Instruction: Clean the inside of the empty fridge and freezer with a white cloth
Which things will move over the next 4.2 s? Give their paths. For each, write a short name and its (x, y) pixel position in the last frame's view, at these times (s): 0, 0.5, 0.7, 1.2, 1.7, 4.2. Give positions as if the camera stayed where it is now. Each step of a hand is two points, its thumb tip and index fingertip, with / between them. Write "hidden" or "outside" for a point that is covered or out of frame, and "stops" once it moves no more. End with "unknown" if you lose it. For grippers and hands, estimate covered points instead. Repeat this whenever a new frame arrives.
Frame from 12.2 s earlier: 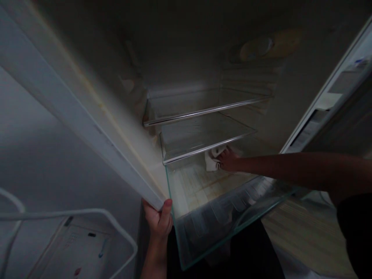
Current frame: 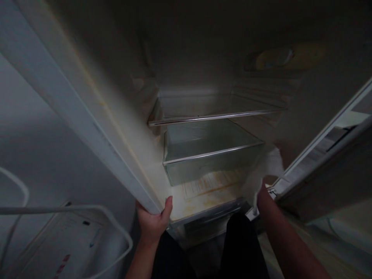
white cloth: hidden hidden hidden (198, 180) (239, 185) (212, 194)
left hand: (169, 198)/(144, 189) (169, 200)/(152, 195) (169, 200)/(152, 195) (170, 199)/(153, 194) (170, 199)/(151, 190) (163, 196)/(142, 192)

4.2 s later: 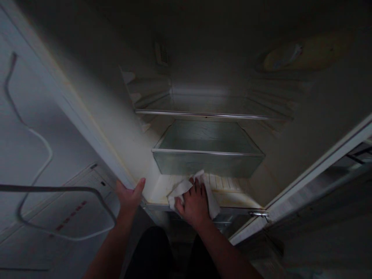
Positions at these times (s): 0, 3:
left hand: (145, 178)/(131, 171) outside

